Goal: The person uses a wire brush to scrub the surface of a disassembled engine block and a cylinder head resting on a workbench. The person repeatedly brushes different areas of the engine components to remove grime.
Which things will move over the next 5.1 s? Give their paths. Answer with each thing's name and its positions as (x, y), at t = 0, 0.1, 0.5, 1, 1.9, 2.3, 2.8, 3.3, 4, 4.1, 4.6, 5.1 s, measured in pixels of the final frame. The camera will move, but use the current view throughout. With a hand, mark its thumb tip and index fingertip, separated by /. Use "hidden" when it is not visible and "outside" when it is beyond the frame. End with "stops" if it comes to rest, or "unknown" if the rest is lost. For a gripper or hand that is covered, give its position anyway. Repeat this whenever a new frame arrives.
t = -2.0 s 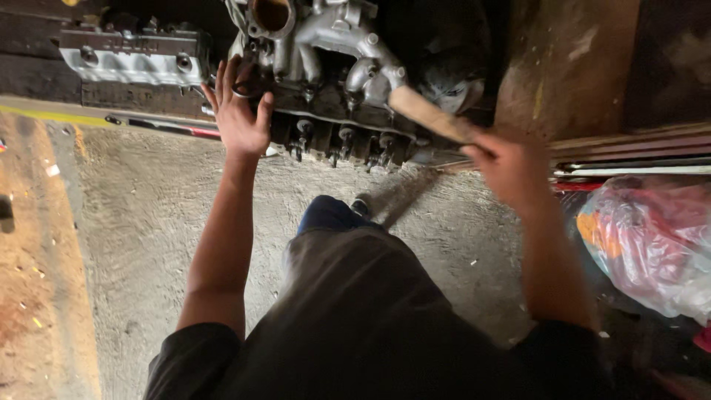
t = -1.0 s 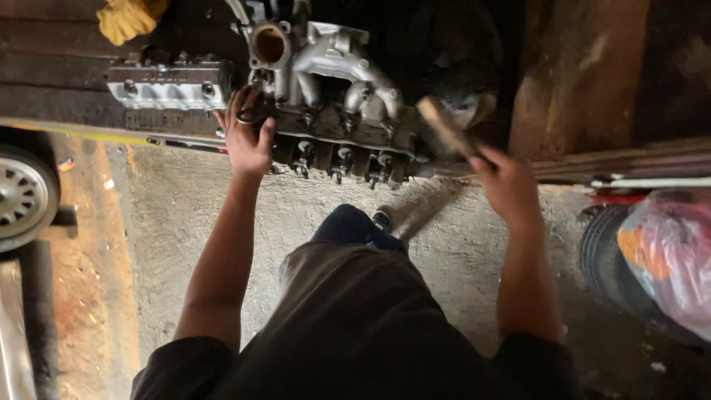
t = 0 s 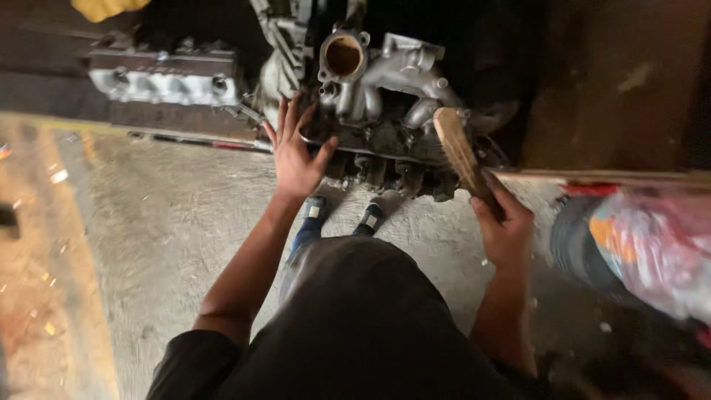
wooden-handled wire brush: (463, 159) (450, 158) (410, 161) (441, 160) (404, 153) (418, 151) (439, 163) (446, 177) (444, 149) (426, 150) (413, 164) (405, 169)
left hand: (338, 136)/(314, 99) (337, 140)/(309, 98) (350, 150)/(322, 90) (351, 144)/(323, 88) (349, 142)/(323, 88) stops
right hand: (476, 197)/(489, 169) (461, 197)/(475, 169) (422, 202)/(427, 179) (451, 210)/(458, 192) (418, 186)/(425, 169) (434, 191)/(441, 169) (447, 206)/(453, 187) (457, 210)/(461, 185) (441, 195)/(462, 168) (426, 193)/(446, 163) (421, 203)/(434, 182) (414, 209)/(424, 180)

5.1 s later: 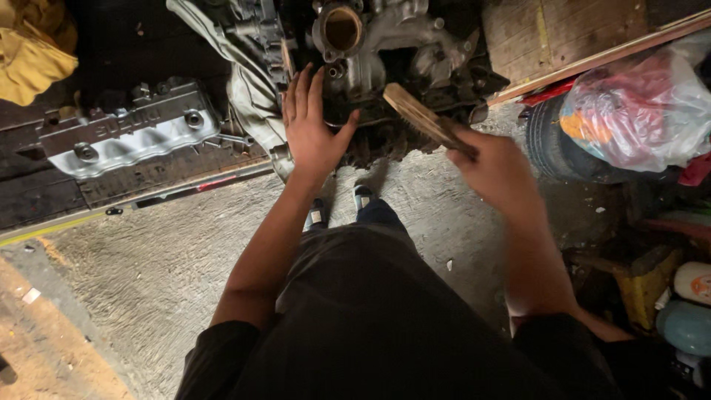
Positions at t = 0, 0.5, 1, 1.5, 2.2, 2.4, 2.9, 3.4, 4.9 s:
wooden-handled wire brush: (428, 120) (424, 118) (419, 101) (454, 88) (421, 88) (419, 90) (428, 88) (441, 87) (420, 85)
right hand: (449, 155)/(449, 124) (449, 153)/(449, 124) (446, 133)/(448, 113) (486, 125)/(487, 105) (442, 119)/(442, 102) (445, 117)/(445, 107) (457, 114)/(458, 99) (465, 112)/(469, 98) (443, 116)/(443, 95)

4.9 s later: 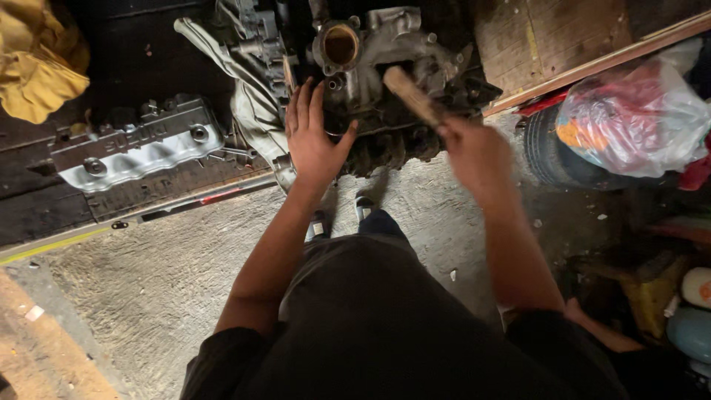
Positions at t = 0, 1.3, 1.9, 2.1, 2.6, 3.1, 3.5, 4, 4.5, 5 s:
wooden-handled wire brush: (418, 101) (416, 125) (427, 136) (460, 115) (422, 103) (431, 110) (462, 103) (450, 124) (422, 111) (423, 100)
left hand: (353, 124)/(320, 83) (353, 125)/(320, 86) (356, 123)/(322, 86) (347, 124)/(312, 89) (340, 114)/(314, 73) (344, 115)/(305, 77) (342, 118)/(303, 82) (343, 119)/(303, 82) stops
right hand: (441, 129)/(440, 110) (441, 160)/(441, 148) (448, 164)/(451, 147) (477, 153)/(480, 124) (436, 135)/(435, 117) (456, 144)/(452, 119) (491, 139)/(490, 111) (474, 150)/(472, 128) (445, 142)/(445, 128) (444, 124)/(443, 106)

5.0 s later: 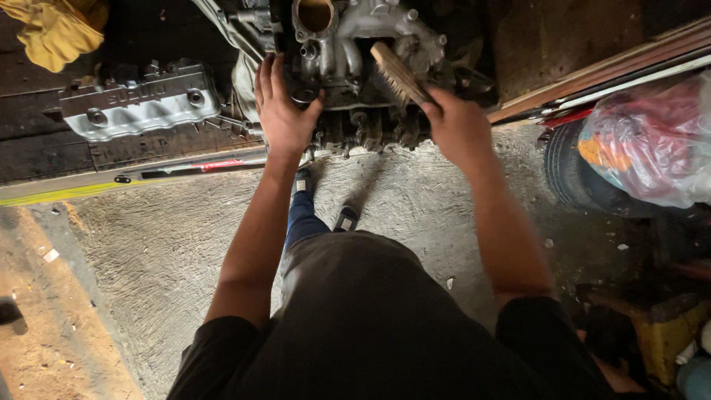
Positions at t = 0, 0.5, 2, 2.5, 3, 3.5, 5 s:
wooden-handled wire brush: (402, 78) (422, 68) (448, 97) (442, 103) (465, 94) (493, 87) (439, 107)
left hand: (321, 92)/(277, 53) (319, 95)/(274, 56) (315, 95)/(270, 54) (314, 95)/(271, 55) (314, 96)/(268, 56) (313, 95)/(268, 53) (307, 84)/(262, 45)
right hand: (422, 104)/(425, 86) (447, 101)/(451, 82) (468, 122)/(471, 105) (470, 126)/(476, 109) (494, 120)/(502, 97) (513, 121)/(520, 97) (461, 135)/(466, 125)

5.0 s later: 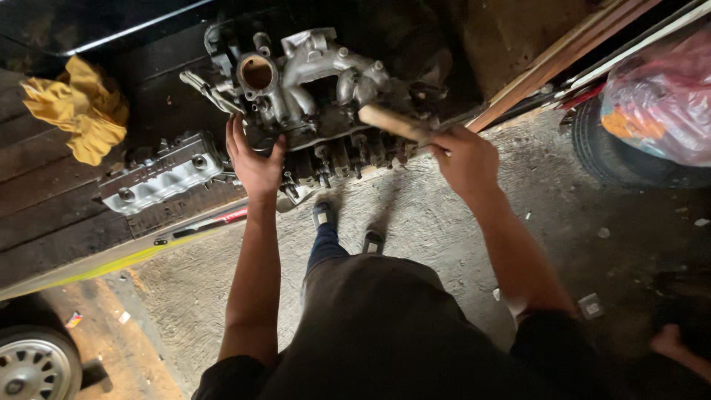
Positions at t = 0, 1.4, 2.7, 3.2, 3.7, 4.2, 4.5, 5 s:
wooden-handled wire brush: (402, 126) (420, 111) (406, 101) (440, 82) (422, 92) (396, 100) (448, 90) (414, 93)
left hand: (282, 135)/(236, 113) (267, 135)/(262, 123) (275, 137)/(266, 119) (276, 138)/(268, 121) stops
right hand: (430, 147)/(432, 137) (449, 127)/(453, 116) (433, 115)/(440, 94) (463, 95)/(476, 77) (450, 106)/(461, 91) (425, 112)/(429, 93) (471, 102)/(483, 86) (440, 104)/(447, 87)

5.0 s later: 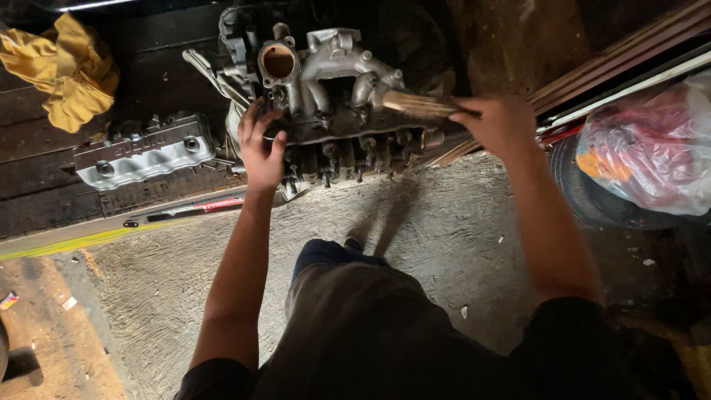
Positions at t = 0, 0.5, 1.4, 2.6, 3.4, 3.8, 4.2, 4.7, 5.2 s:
wooden-handled wire brush: (427, 107) (419, 111) (409, 122) (419, 125) (415, 121) (329, 139) (356, 136) (338, 139) (327, 145)
left hand: (286, 133)/(278, 115) (285, 133)/(278, 116) (286, 133)/(277, 115) (286, 132)/(278, 114) (253, 139)/(263, 111) (249, 138)/(260, 112) (253, 137)/(263, 113) stops
right hand: (450, 121)/(459, 106) (445, 126)/(454, 110) (437, 131)/(445, 114) (442, 142)/(453, 124) (436, 138)/(446, 118) (358, 149)/(355, 130) (388, 145)/(386, 124) (366, 150)/(365, 128) (359, 157)/(357, 137)

